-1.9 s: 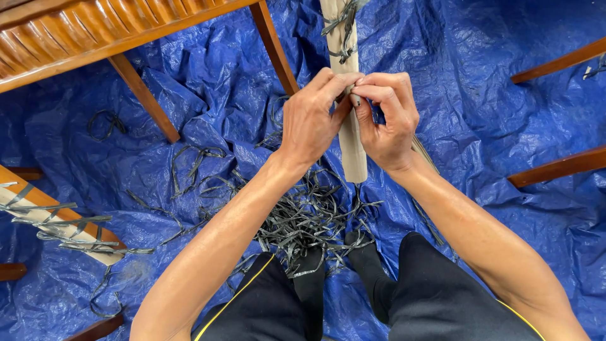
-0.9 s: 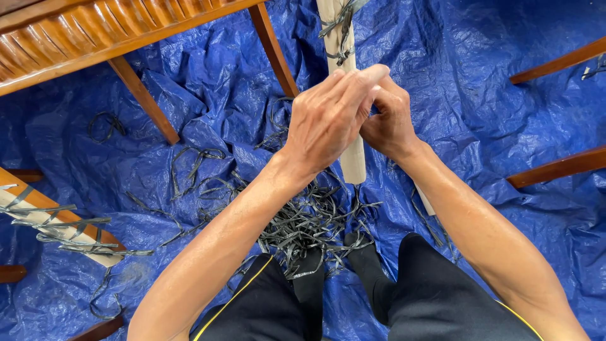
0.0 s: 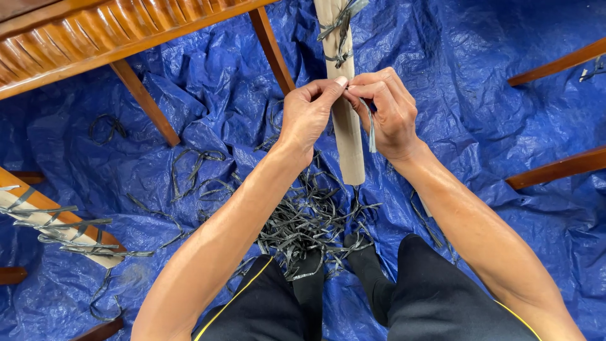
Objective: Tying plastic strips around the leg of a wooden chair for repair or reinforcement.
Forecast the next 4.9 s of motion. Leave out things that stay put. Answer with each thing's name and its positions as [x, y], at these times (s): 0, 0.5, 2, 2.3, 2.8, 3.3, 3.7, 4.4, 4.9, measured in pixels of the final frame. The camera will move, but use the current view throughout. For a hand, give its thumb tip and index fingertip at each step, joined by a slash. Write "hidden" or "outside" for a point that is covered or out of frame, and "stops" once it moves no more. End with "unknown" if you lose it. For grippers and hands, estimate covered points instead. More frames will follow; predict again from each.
dark gray plastic strip: [354, 94] [340, 81] [343, 80] [342, 79] [344, 86] [349, 85] [347, 89] [340, 82] [340, 82]
left hand: [342, 79]/[347, 91] [316, 80]/[317, 83] [342, 84]/[336, 78] [328, 83]/[330, 73] [343, 87]/[339, 80] [340, 83]/[337, 86] [339, 81]/[341, 84] [316, 79]/[317, 82] [315, 96]/[314, 97]
right hand: [350, 91]/[356, 90] [368, 78]/[376, 83] [340, 99]/[341, 86] [345, 83]/[348, 85] [349, 87]/[352, 83] [349, 85]/[356, 76] [351, 89]/[353, 90] [404, 89]/[406, 85] [416, 160]/[415, 153]

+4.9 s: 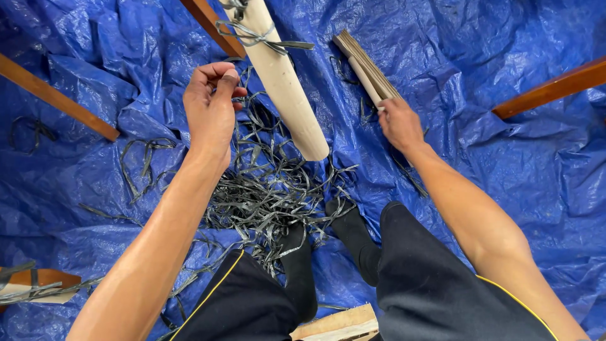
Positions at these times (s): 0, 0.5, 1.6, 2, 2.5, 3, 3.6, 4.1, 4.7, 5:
dark gray plastic strip: [384, 110] [350, 79] [289, 79] [246, 61] [271, 95] [260, 103] [259, 94] [270, 105] [259, 92] [264, 85]
left hand: [234, 73]/[233, 73] [238, 74]/[234, 60] [254, 72]/[249, 46] [238, 67]/[244, 68] [232, 110]/[228, 103] [258, 133]/[255, 123] [243, 103]/[242, 97] [258, 95]/[251, 103] [196, 82]/[211, 89] [196, 72]/[211, 90]
right hand: [382, 113]/[381, 106] [348, 87]/[352, 88] [268, 65]/[263, 52] [268, 62]/[267, 56] [298, 109]/[283, 85] [269, 94]/[269, 89] [271, 101]/[265, 100] [280, 113]/[265, 103] [275, 95]/[288, 94] [298, 78]/[296, 81]

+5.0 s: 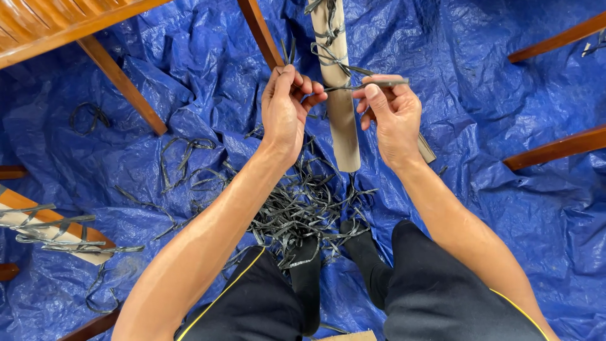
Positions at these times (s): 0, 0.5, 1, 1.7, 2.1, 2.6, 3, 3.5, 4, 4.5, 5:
dark gray plastic strip: [341, 88] [345, 86] [327, 90] [357, 84] [341, 84] [346, 81] [342, 82] [344, 88] [347, 83] [347, 86] [343, 82]
left hand: [289, 69]/[296, 85] [298, 66]/[302, 82] [288, 72]/[295, 87] [354, 89]/[350, 80] [321, 95]/[326, 83] [338, 96]/[338, 81] [335, 95]/[333, 83] [341, 98]/[334, 89] stops
right hand: [371, 87]/[367, 90] [387, 78]/[374, 85] [342, 90]/[343, 85] [341, 102]/[342, 93] [344, 81]/[344, 81] [346, 81]/[356, 79] [348, 94]/[348, 83] [348, 95]/[348, 88] [349, 94]/[351, 86] [349, 93]/[352, 84] [351, 95]/[346, 82]

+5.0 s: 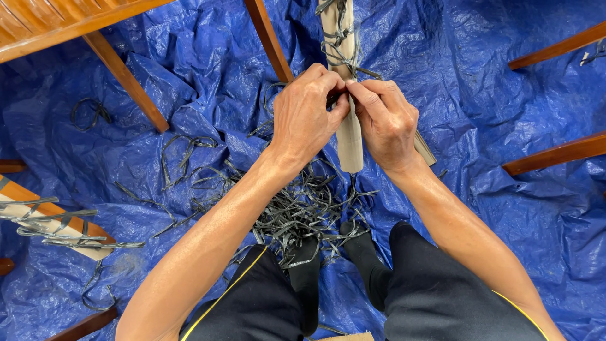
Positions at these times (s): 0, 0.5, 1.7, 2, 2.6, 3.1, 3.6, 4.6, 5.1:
dark gray plastic strip: hidden hidden hidden hidden [426, 182] [408, 149] [355, 102] [345, 122] [361, 133]
left hand: [345, 94]/[338, 91] [325, 87]/[317, 68] [329, 101]/[325, 104] [327, 101]/[323, 94] [309, 113]/[309, 101] [307, 103]/[309, 92] [317, 101]/[321, 99] [345, 138]/[339, 141] [359, 137]/[357, 133]
right hand: [356, 96]/[352, 83] [354, 91]/[352, 94] [383, 76]/[384, 90] [417, 71]/[410, 80] [415, 183]/[419, 181] [405, 148]/[409, 142] [354, 101]/[346, 96] [357, 118]/[351, 112] [348, 130]/[347, 127]

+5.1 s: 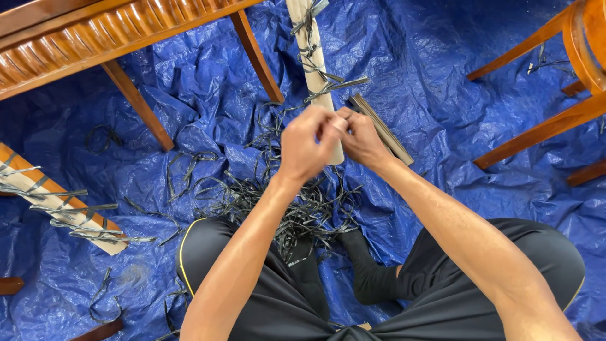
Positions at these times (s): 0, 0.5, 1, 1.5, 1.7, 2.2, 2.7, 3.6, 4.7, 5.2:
dark gray plastic strip: [339, 123] [330, 125] [330, 113] [329, 113] [327, 113] [328, 110] [324, 112] [331, 109] stops
left hand: [336, 119]/[335, 119] [323, 115]/[319, 126] [308, 116]/[315, 121] [303, 116]/[306, 120] [302, 116]/[304, 122] [331, 122]/[326, 119] [323, 116]/[318, 110] [329, 114]/[325, 113] [443, 244]/[447, 243] unknown
right hand: [329, 126]/[328, 123] [331, 125]/[329, 120] [350, 104]/[351, 109] [338, 109]/[333, 113] [341, 107]/[336, 112] [331, 108]/[332, 106] [330, 112]/[332, 111] [334, 115]/[335, 109] [407, 133]/[411, 125] [409, 180]/[411, 179]

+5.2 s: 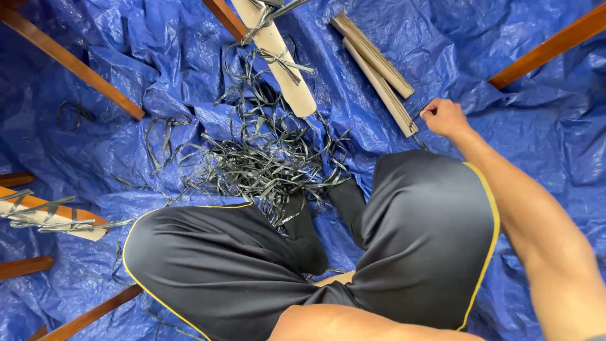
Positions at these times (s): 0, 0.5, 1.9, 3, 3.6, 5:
dark gray plastic strip: [417, 121] [419, 118] [304, 64] [287, 47] [289, 81] [259, 92]
right hand: [420, 115]/[423, 113] [405, 135]/[409, 133] [380, 107]/[378, 123] [331, 85]/[335, 94] [332, 110]/[338, 115] [309, 106]/[308, 98]

